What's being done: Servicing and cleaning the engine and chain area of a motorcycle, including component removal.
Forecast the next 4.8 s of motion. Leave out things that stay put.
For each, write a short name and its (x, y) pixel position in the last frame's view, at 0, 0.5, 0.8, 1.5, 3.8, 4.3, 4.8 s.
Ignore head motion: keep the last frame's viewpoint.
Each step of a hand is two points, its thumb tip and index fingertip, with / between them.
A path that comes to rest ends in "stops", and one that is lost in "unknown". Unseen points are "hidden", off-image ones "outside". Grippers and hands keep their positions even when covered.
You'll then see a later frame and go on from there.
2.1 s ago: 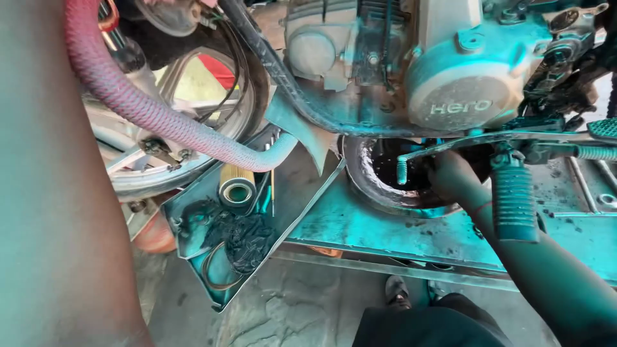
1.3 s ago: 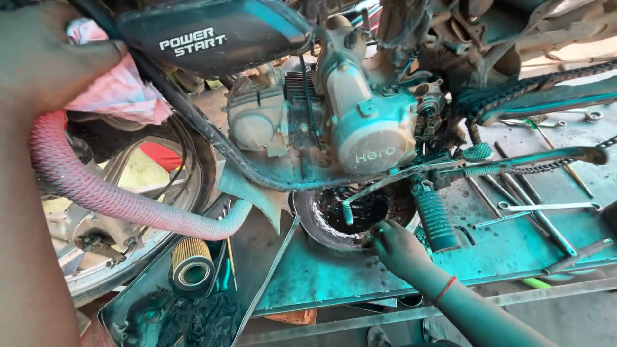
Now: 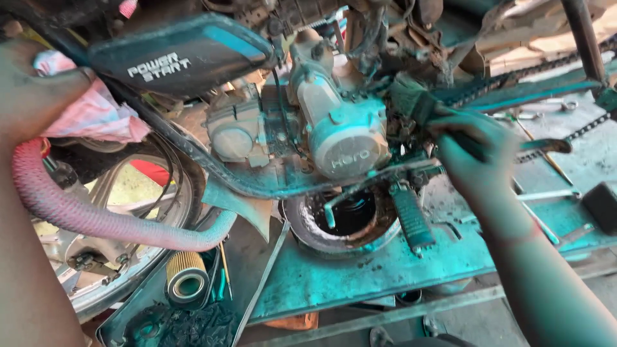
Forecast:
wide paint brush: (427, 112) (397, 124) (401, 139) (416, 125) hidden hidden (613, 123)
pink and white rag: (92, 108) (87, 106) (82, 104) (86, 103) (428, 108) (423, 79) (447, 157)
motorcycle drive chain: (511, 77) (511, 77) (511, 77) (511, 77) (594, 42) (576, 35) outside
left hand: (91, 77)/(77, 68) (82, 73)/(78, 69) (78, 70)/(80, 69) (79, 69)/(66, 65) (492, 87)/(488, 86) (478, 76)/(479, 77) (450, 128)/(447, 114)
right hand: (437, 138)/(431, 130) (415, 138)/(412, 135) (415, 155)/(405, 152) (423, 152)/(418, 145) unknown

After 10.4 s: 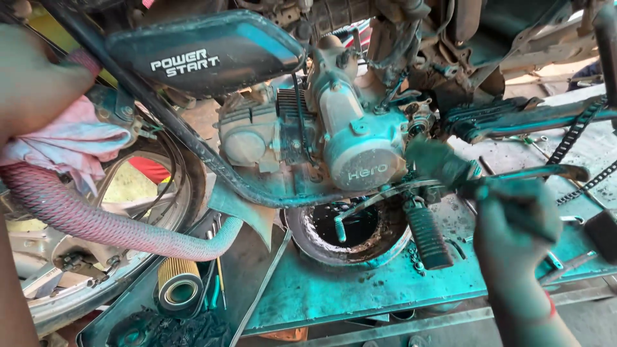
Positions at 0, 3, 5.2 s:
wide paint brush: (463, 179) (470, 232) (368, 210)
pink and white rag: (66, 143) (279, 256) hidden
left hand: (73, 63)/(39, 75) (230, 269)/(223, 267) outside
right hand: (474, 195)/(486, 200) (488, 233)/(488, 230) unknown

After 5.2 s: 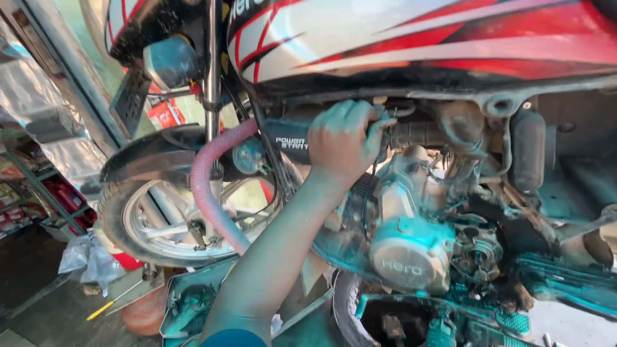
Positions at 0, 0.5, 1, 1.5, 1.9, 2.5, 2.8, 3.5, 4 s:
pink and white rag: hidden (258, 319) (268, 290) (280, 318) (281, 328) outside (291, 344) (270, 313) (270, 313)
thin yellow-green screwdriver: (264, 279) (264, 279) (264, 279) (264, 279) (264, 279) (264, 279) (261, 287) (294, 256) (358, 196)
left hand: (388, 131)/(377, 127) (327, 286)/(323, 274) (277, 304)/(265, 281) (272, 342)/(266, 308) (264, 327)/(261, 310) (258, 312)/(255, 309) (259, 309)/(257, 309) unknown

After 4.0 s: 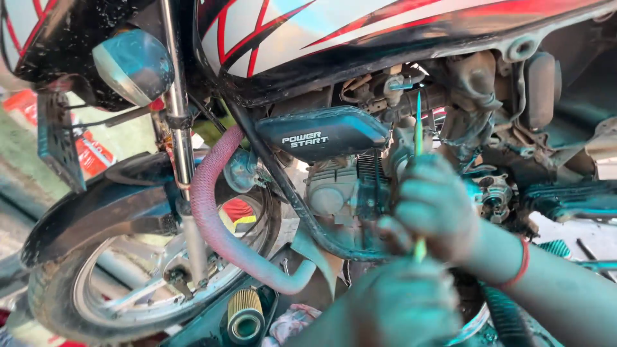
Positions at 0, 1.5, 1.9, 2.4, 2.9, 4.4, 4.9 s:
thin yellow-green screwdriver: (419, 183) (449, 176) (410, 168) (381, 176) (362, 167) (275, 269) (275, 269)
left hand: (474, 343)/outside (499, 266)/(477, 242) (405, 210)/(415, 212) (350, 218)/(363, 220) (351, 197)/(355, 196) (289, 341)/(289, 336) outside
right hand: (378, 238)/(398, 227) (385, 153)/(406, 147) (375, 148)/(400, 142) (364, 157)/(389, 149) (354, 151)/(379, 146) unknown

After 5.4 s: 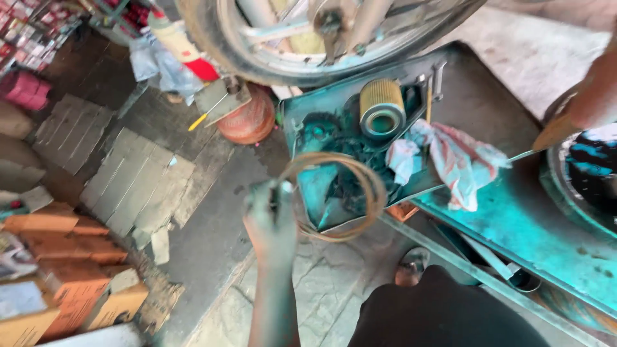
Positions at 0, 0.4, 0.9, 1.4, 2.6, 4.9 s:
coiled tan tube: (333, 196) (440, 222) (471, 236) (493, 250) (556, 251) hidden
left hand: (288, 184)/(285, 182) (393, 201)/(401, 198) (430, 211)/(439, 210) (440, 219)/(467, 218) (487, 266)/(514, 256) outside
right hand: (529, 283)/(541, 220) (493, 245)/(496, 225) (523, 265)/(514, 245) (536, 253)/(559, 238) outside/(601, 267) outside

